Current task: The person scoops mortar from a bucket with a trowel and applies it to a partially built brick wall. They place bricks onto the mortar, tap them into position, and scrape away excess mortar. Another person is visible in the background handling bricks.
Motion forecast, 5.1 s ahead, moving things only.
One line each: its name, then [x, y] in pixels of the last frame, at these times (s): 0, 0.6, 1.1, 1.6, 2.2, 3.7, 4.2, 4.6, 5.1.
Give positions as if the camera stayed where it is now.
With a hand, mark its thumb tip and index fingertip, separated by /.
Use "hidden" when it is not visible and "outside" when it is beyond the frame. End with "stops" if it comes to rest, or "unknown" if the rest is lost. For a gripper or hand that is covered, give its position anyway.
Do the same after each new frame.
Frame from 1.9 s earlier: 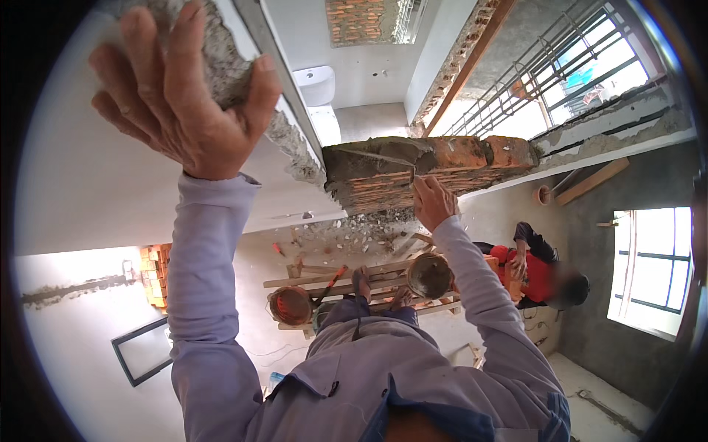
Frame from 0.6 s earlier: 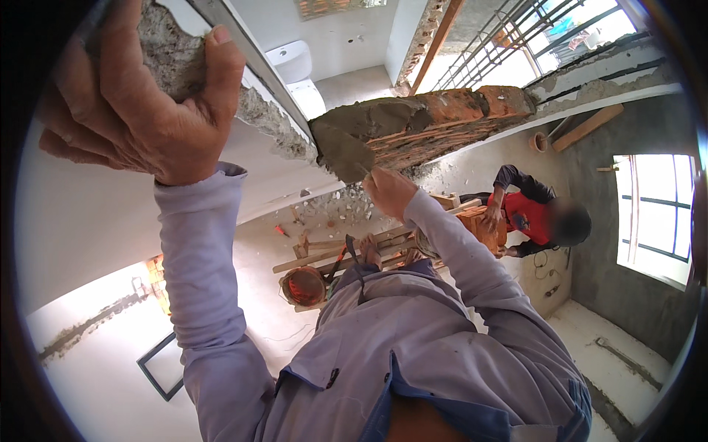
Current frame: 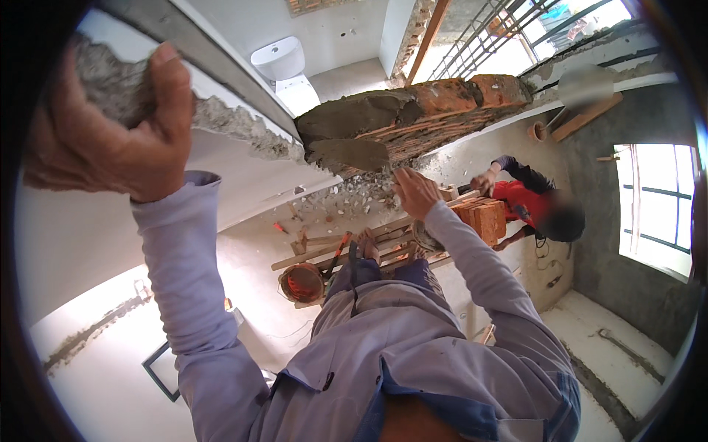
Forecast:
pointed masonry trowel: [363, 156] [459, 175] [453, 240] [428, 237] [434, 240] [434, 132] [459, 147] [421, 116] [462, 123]
left hand: [172, 45]/[87, 43] [314, 234]/[281, 209] [374, 303]/[370, 287] [375, 301]/[370, 289] [377, 300]/[373, 288] [368, 235]/[365, 228] [366, 267]/[357, 256] [160, 210]/[105, 214] [180, 123]/[73, 148]
right hand: [397, 185]/[400, 177] [471, 208]/[475, 200] [454, 249]/[454, 250] [425, 249]/[426, 252] [431, 263]/[431, 262] [449, 165]/[441, 171] [472, 192]/[471, 182] [441, 136]/[446, 139] [479, 147]/[484, 149]

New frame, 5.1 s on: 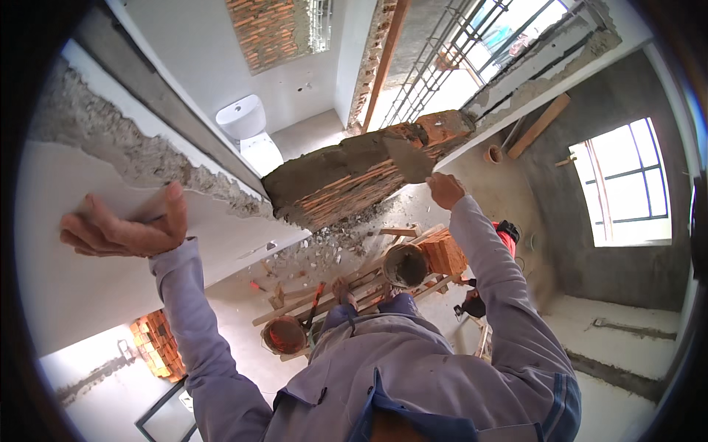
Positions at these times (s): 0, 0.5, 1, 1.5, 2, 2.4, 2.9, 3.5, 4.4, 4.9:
pointed masonry trowel: [413, 164] [393, 131] [314, 167] [394, 184] [424, 277] [401, 279] [396, 268] [398, 278] [448, 143] [432, 143]
left hand: [178, 180]/[91, 188] [185, 181]/[96, 184] [182, 185]/[95, 185] [146, 190]/[72, 207] [347, 349]/[344, 327] [357, 343]/[351, 327] [358, 332]/[348, 320] [354, 336]/[347, 318] [155, 120]/[59, 144] [170, 129]/[72, 138]
right hand: [429, 183]/[435, 184] [412, 151]/[409, 144] [342, 202]/[346, 188] [407, 209]/[413, 210] [429, 292]/[430, 292] [398, 291]/[398, 291] [383, 273]/[384, 276] [383, 290]/[384, 292] [462, 161]/[460, 155] [442, 178]/[448, 181]

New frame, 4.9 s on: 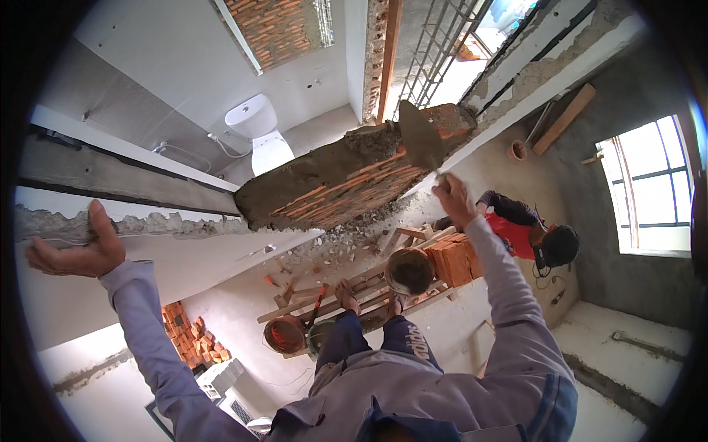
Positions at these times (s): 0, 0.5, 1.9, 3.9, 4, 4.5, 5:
pointed masonry trowel: [424, 145] [337, 197] [399, 124] [409, 286] [405, 283] [398, 278] [404, 292]
right hand: [436, 186]/[443, 189] [335, 229]/[332, 236] [435, 134]/[432, 125] [408, 293]/[408, 295] [399, 296]/[401, 297] [385, 287]/[386, 290] [386, 311]/[391, 314]

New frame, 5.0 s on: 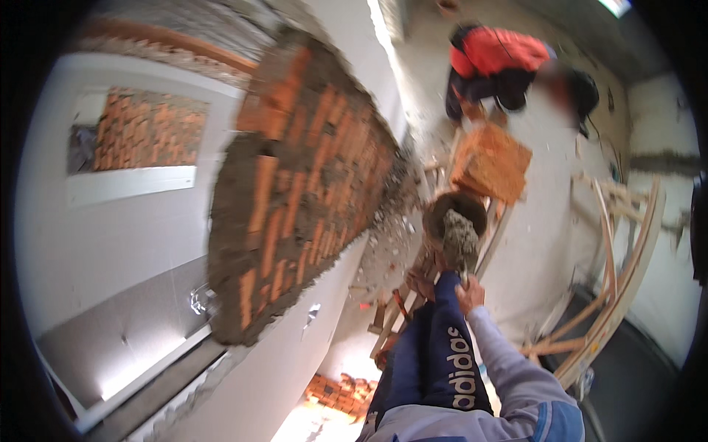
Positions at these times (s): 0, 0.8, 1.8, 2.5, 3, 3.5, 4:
pointed masonry trowel: [461, 250] [222, 166] [284, 148] [288, 82] [287, 33] [242, 78] [288, 89]
right hand: [457, 287]/[464, 285] [240, 179]/[238, 188] [328, 176]/[344, 163] [333, 86]/[343, 70] [340, 51]/[337, 35] [271, 57]/[268, 52] [321, 118]/[340, 127]

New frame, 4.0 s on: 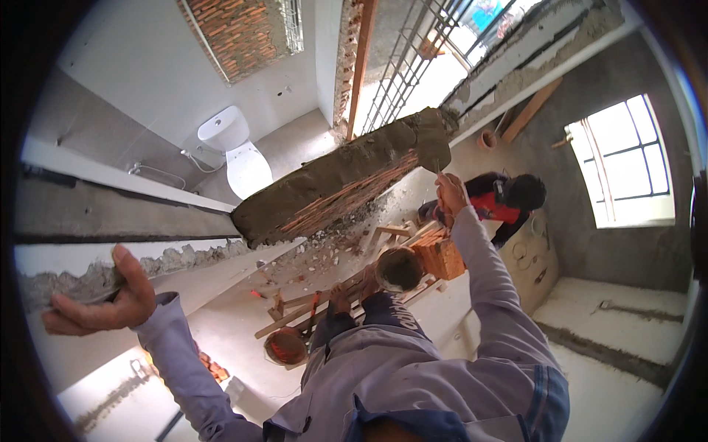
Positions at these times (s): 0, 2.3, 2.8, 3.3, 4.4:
pointed masonry trowel: [434, 149] [382, 283] [387, 275] [396, 282] [415, 131]
right hand: [435, 174]/[434, 184] [379, 294]/[379, 293] [374, 282]/[376, 283] [384, 306]/[386, 305] [405, 163]/[401, 162]

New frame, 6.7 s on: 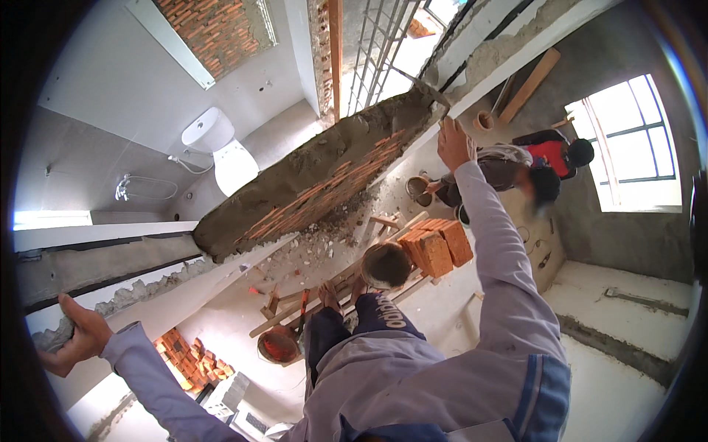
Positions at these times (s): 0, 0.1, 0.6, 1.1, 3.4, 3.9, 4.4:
pointed masonry trowel: [430, 93] [430, 88] [409, 133] [395, 158] [379, 274] [374, 265] [380, 267]
right hand: [440, 132]/[444, 124] [439, 130]/[444, 123] [426, 150]/[418, 163] [396, 183]/[384, 195] [373, 285]/[375, 287] [361, 276]/[362, 276] [372, 297]/[373, 293]

